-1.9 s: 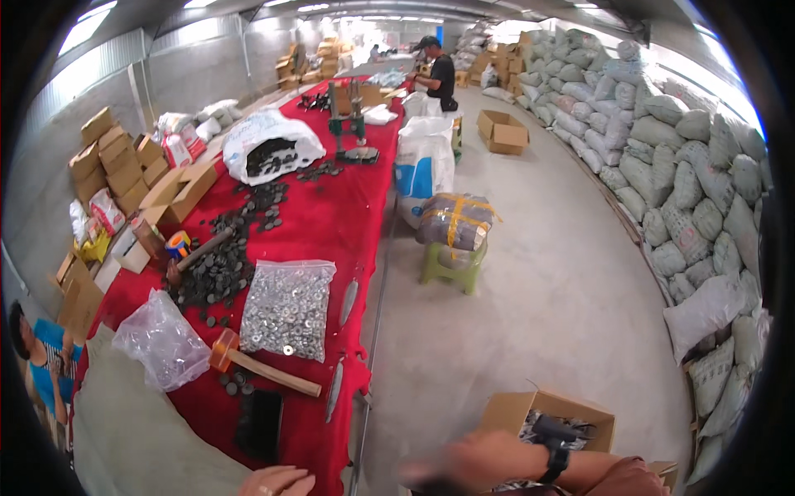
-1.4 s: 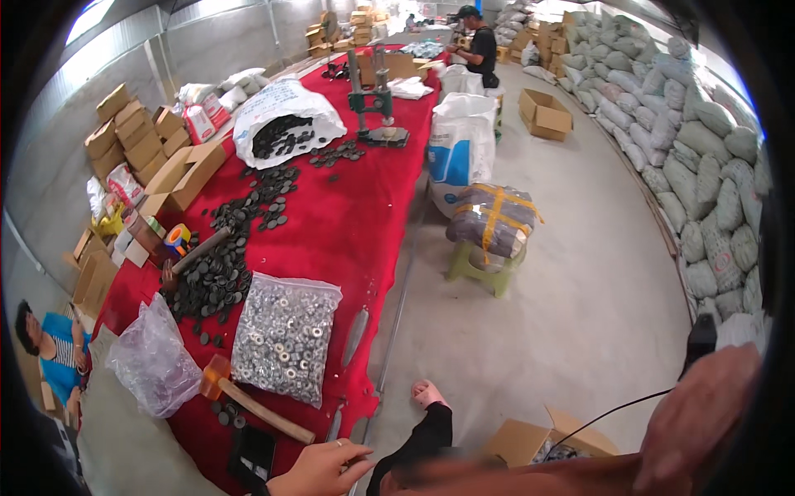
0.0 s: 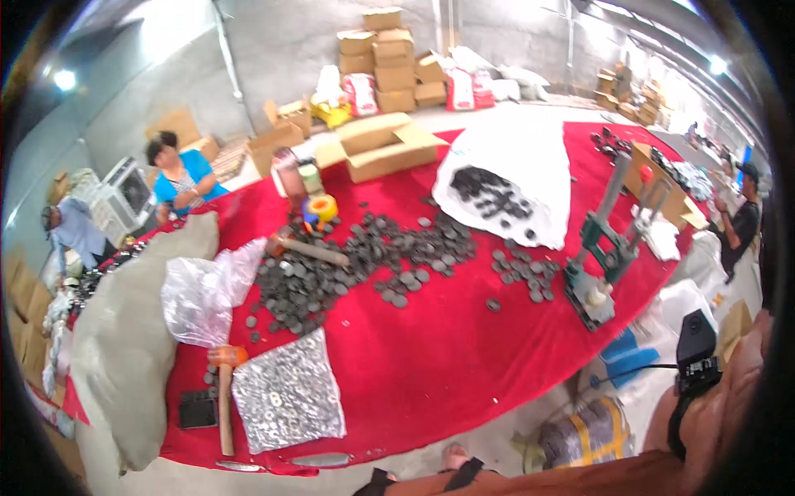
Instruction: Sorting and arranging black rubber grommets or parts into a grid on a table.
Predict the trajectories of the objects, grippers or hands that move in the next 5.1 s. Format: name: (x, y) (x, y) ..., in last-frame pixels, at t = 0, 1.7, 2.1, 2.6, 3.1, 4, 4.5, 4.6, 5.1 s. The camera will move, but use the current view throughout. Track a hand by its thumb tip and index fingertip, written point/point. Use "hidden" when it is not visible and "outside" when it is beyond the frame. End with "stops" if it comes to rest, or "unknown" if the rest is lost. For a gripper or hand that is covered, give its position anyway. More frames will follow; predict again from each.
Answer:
dark-headed mallet with worn wooden handle: (304, 249) (304, 249) (295, 251) (295, 254) (425, 208) stops
right hand: outside (393, 273)/(403, 252) (331, 274)/(334, 258) (322, 271)/(330, 262) (439, 230)/(452, 225) (351, 295)/(345, 280) (412, 302)/(402, 284) (383, 311)/(376, 297) (323, 379)/(309, 362)

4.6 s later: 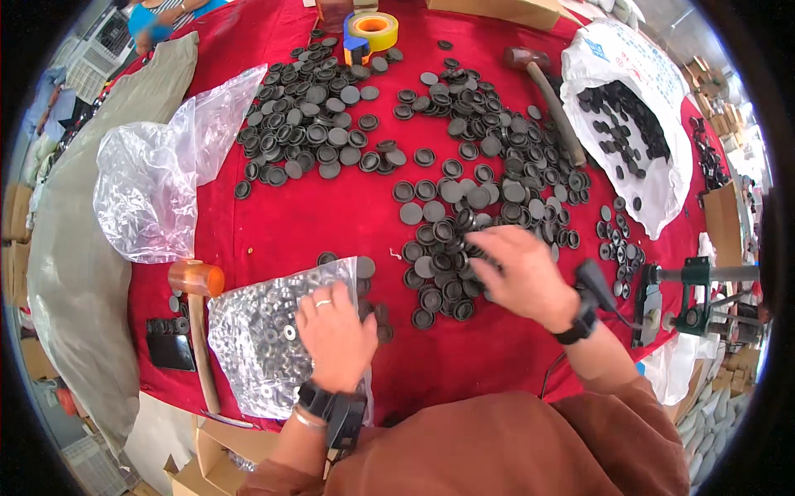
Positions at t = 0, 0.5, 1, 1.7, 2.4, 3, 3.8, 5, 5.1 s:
left hand: (372, 317)/(341, 283) (294, 333)/(294, 336) (447, 352)/(431, 303) (421, 311)/(409, 267) (393, 359)/(372, 337) (390, 361)/(374, 340) (378, 362)/(370, 341) (408, 367)/(370, 343) (407, 367)/(368, 343)
right hand: (476, 265)/(474, 239) (345, 320)/(327, 291) (481, 265)/(510, 224) (506, 278)/(519, 241) (408, 303)/(416, 291) (498, 335)/(496, 332) (425, 399)/(426, 387) (389, 332)/(376, 308) (392, 349)/(374, 325)

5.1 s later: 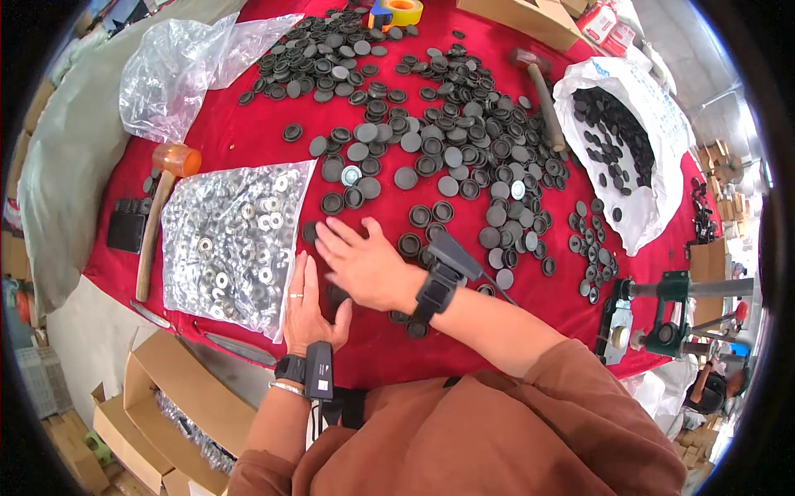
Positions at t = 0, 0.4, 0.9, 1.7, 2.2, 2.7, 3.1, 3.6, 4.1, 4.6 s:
black round cap with metal insert: (352, 175) (352, 175) (371, 194) (526, 354) (571, 331) (599, 315) stops
left hand: (341, 301)/(308, 256) (346, 304)/(315, 260) (344, 304)/(317, 262) (313, 291)/(301, 257) (315, 290)/(300, 256) (323, 296)/(307, 260) (324, 296)/(311, 261) (328, 297)/(310, 262) (333, 297)/(313, 263) (342, 304)/(320, 257)
right hand: (331, 275)/(321, 243) (378, 235)/(374, 227) (370, 210)/(371, 185) (508, 369)/(506, 341) (581, 313)/(600, 300) (517, 251)/(521, 234) (498, 310)/(502, 303) (452, 275)/(458, 282) (437, 306)/(438, 287) (419, 277)/(423, 260)

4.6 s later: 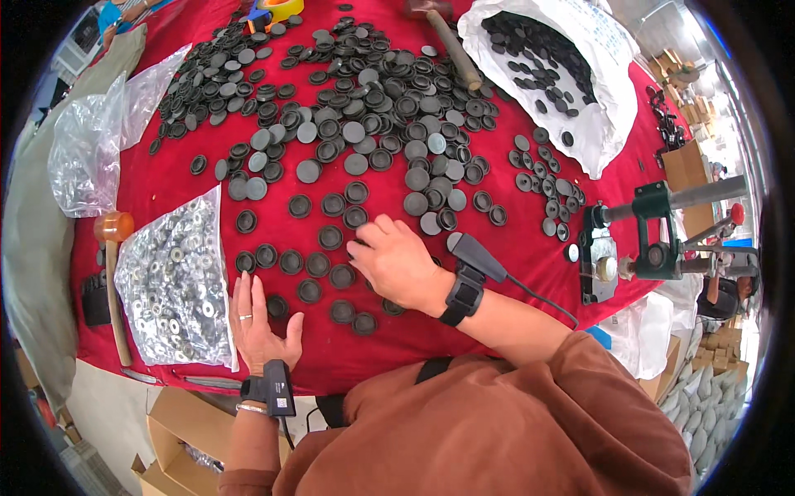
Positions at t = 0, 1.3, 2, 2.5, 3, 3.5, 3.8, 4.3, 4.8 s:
left hand: (293, 316)/(254, 278) (251, 214)/(240, 211) (276, 239)/(244, 206) (277, 227)/(262, 203) (233, 192)/(215, 161) (238, 193)/(220, 173) (248, 213)/(230, 193) (239, 220)/(234, 214) (205, 167)/(197, 146)
right hand: (356, 268)/(354, 249) (315, 223)/(303, 219) (286, 199)/(279, 180) (283, 185)/(265, 171) (268, 176)/(264, 169) (252, 166)/(254, 155) (271, 174)/(271, 169) (261, 197)/(258, 184) (280, 176)/(279, 172)

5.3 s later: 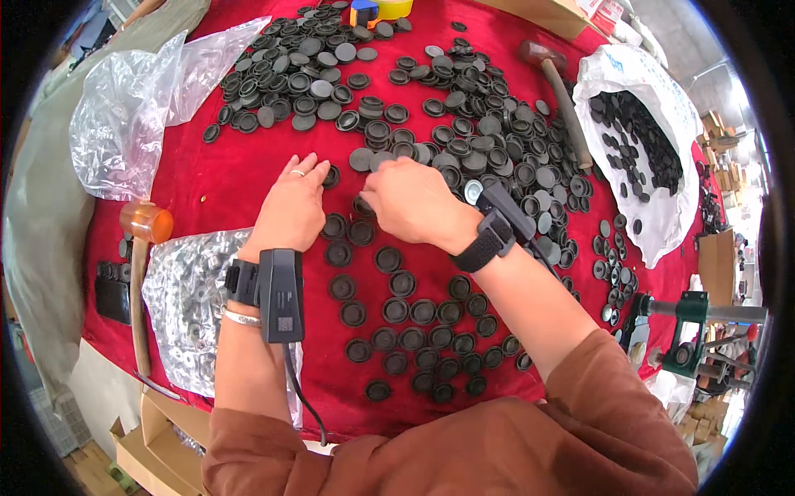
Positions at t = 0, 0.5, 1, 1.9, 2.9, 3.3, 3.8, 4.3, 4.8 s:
black round rubber cap: hidden hidden hidden hidden hidden (445, 196) (445, 196) (445, 196) (455, 220)
left hand: (318, 188)/(325, 159) (362, 254)/(360, 212) (353, 289)/(339, 248) (348, 300)/(331, 252) (352, 302)/(329, 251) (349, 300)/(328, 252) (349, 298)/(330, 253) (353, 298)/(330, 253) (359, 301)/(332, 256)
right hand: (367, 195)/(374, 190) (401, 279)/(389, 248) (422, 241)/(423, 232) (438, 217)/(453, 203) (442, 193)/(457, 173) (486, 295)/(490, 269) (463, 274)/(462, 255) (465, 251)/(468, 228) (448, 225)/(449, 207)

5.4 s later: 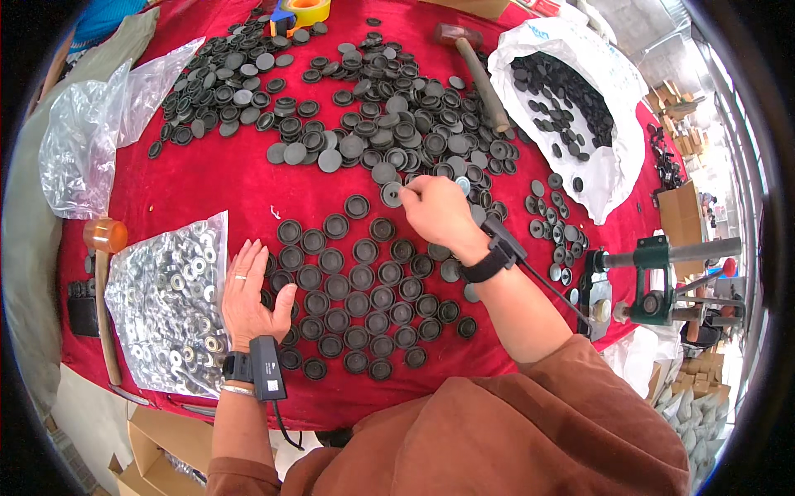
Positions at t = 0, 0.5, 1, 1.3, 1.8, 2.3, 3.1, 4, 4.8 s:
black round rubber cap: hidden hidden hidden (392, 183) (374, 198) (375, 194) (402, 216) stops
right hand: (403, 192)/(409, 198) (408, 222)/(412, 215) (381, 175)/(384, 162) (411, 217)/(411, 204) (381, 192)/(390, 194) (402, 224)/(376, 195) (491, 267)/(500, 251) (446, 267)/(452, 252) (450, 315)/(449, 300)

